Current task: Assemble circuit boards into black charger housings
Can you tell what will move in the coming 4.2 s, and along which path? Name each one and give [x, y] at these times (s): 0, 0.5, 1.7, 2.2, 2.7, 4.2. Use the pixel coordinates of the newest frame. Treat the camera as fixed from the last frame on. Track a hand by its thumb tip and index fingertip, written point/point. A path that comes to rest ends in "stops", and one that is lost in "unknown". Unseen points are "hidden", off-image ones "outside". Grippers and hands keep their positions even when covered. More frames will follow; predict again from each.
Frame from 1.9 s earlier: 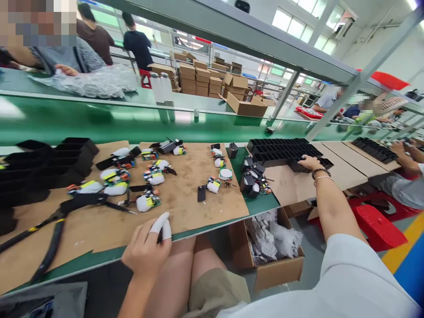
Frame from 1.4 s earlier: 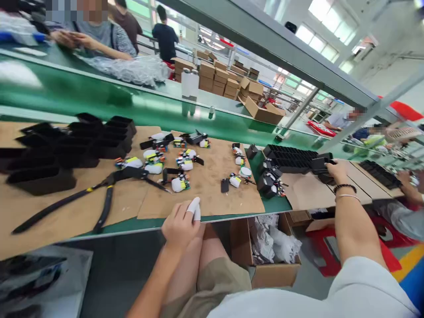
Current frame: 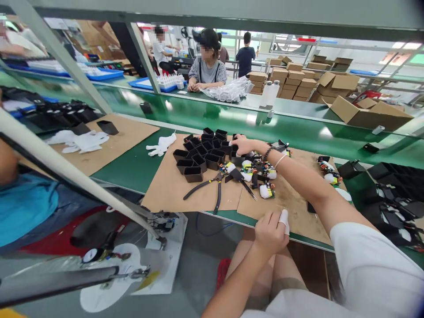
black charger housing: hidden hidden [220, 145] [295, 207] [294, 209] [338, 265]
circuit board with plug cap: [286, 153] [286, 153] [301, 166] [346, 189] [329, 225] [369, 279]
left hand: [282, 222]/[284, 211] [280, 220]/[286, 212] [228, 154]/[231, 154] [302, 210]/[301, 211] [311, 233]/[294, 200] [363, 299]/[353, 248]
right hand: [238, 156]/[230, 149] [281, 143]/[274, 134] [298, 159]/[304, 159] [355, 192]/[352, 186] [336, 236]/[331, 217] [366, 304]/[399, 270]

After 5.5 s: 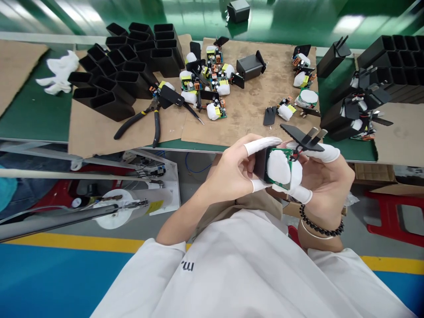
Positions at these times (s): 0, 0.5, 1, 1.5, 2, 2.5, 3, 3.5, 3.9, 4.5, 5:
black charger housing: [262, 164] [260, 167] [260, 167] [260, 168] [259, 170] [257, 168] [254, 167] [253, 168] [255, 169] [256, 167] [257, 166]
circuit board with plug cap: [282, 167] [279, 170] [278, 170] [278, 171] [278, 175] [282, 171] [275, 169] [274, 172] stops
left hand: [280, 181]/[286, 144] [277, 185]/[285, 147] [278, 186]/[283, 147] [279, 189]/[283, 148] [281, 195]/[280, 149] [278, 189]/[282, 146] [274, 185]/[281, 147] [279, 192]/[280, 147] [278, 193]/[277, 148] [278, 202]/[279, 148] [279, 199]/[277, 149]
right hand: [272, 187]/[305, 147] [270, 189]/[301, 150] [272, 187]/[300, 150] [272, 188]/[304, 150] [274, 189]/[306, 153] [275, 185]/[306, 153] [267, 187]/[301, 152] [268, 187]/[295, 153] [269, 188]/[300, 152] [271, 184]/[290, 148] [270, 184]/[288, 148]

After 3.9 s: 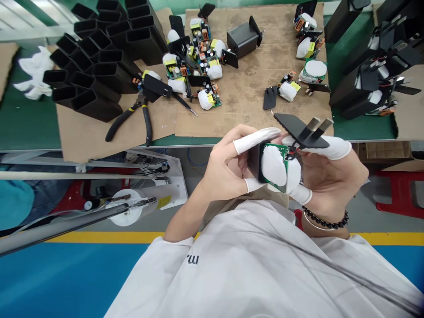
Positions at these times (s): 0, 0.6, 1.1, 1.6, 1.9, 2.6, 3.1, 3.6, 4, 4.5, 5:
black charger housing: [255, 162] [257, 160] [257, 159] [253, 157] [253, 148] [251, 113] [250, 116] [252, 117] [250, 121] [250, 122] [254, 132]
circuit board with plug cap: [277, 165] [276, 164] [275, 164] [271, 161] [268, 149] [260, 112] [258, 111] [260, 112] [259, 112] [261, 112] [270, 134]
left hand: [283, 187]/[280, 135] [284, 198]/[282, 135] [284, 194]/[279, 137] [277, 189]/[276, 136] [278, 168]/[269, 125] [262, 132]/[257, 88] [260, 96]/[256, 81] [261, 95]/[255, 77] [260, 139]/[256, 102] [259, 136]/[259, 101] [259, 145]/[267, 105]
right hand: [273, 182]/[309, 140] [275, 177]/[296, 135] [274, 177]/[293, 136] [269, 175]/[283, 136] [265, 162]/[273, 128] [258, 124]/[254, 96] [253, 125]/[252, 93] [248, 130]/[259, 94] [253, 128]/[255, 103] [258, 128]/[258, 103] [264, 150]/[266, 139]

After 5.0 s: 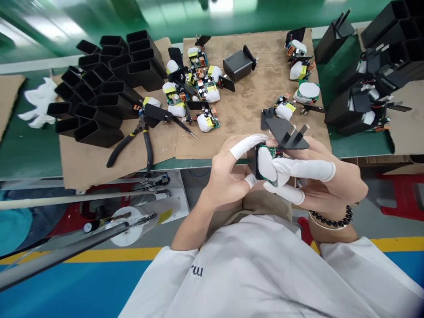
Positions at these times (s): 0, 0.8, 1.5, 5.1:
black charger housing: [254, 161] [261, 183] [260, 176] [249, 173]
circuit board with plug cap: [270, 164] [280, 184] [282, 177] hidden
left hand: [259, 170]/[265, 137] [272, 194]/[279, 160] [281, 197]/[270, 153] [262, 202]/[249, 150]
right hand: [265, 178]/[267, 171] [272, 207]/[273, 196] [274, 198]/[300, 176] unknown

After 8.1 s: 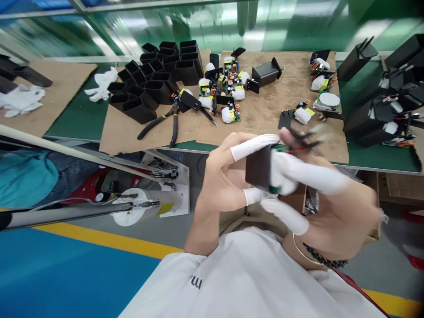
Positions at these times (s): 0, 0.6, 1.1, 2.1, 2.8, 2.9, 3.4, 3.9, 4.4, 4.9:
black charger housing: [260, 169] [268, 155] [272, 133] [266, 132] [275, 140] [273, 143] [278, 158] [260, 145] [269, 133] [283, 132]
circuit board with plug cap: [281, 172] [269, 142] [272, 119] [266, 115] [288, 110] [293, 109] [310, 114] [273, 126] [278, 105] hidden
left hand: [279, 183]/[282, 142] [278, 180]/[272, 132] [268, 142]/[268, 116] [262, 117]/[273, 112] [280, 154]/[268, 112] [276, 155]/[271, 116] [286, 180]/[281, 132] [246, 130]/[269, 132] [258, 130]/[260, 132] [288, 144]/[266, 113]
right hand: [260, 193]/[263, 157] [285, 146]/[291, 134] [271, 135]/[270, 132] [265, 140]/[266, 130] [299, 128]/[294, 115] [296, 131]/[299, 111] [307, 111]/[287, 139] [298, 122]/[300, 112] [264, 156]/[290, 117] [291, 119]/[277, 116]

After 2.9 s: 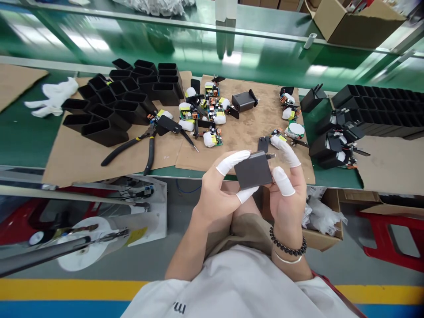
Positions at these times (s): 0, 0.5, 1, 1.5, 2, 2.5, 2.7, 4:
black charger housing: [253, 170] [259, 189] [242, 175] [249, 164] [262, 161] [258, 154] [257, 155] [239, 50]
circuit board with plug cap: [269, 159] [283, 182] [253, 177] [257, 158] hidden hidden hidden [245, 37]
left hand: [256, 185]/[251, 154] [267, 214]/[260, 172] [228, 173]/[249, 164] [239, 167]/[241, 164] [267, 179]/[246, 145] [247, 162]/[238, 145] [242, 163]/[230, 140] [122, 130]/[68, 115]
right hand: [272, 165]/[274, 143] [281, 154]/[266, 171] [274, 158]/[275, 150] [246, 189]/[267, 151] [268, 157]/[256, 148] [277, 147]/[245, 151] [267, 151]/[255, 146] unknown

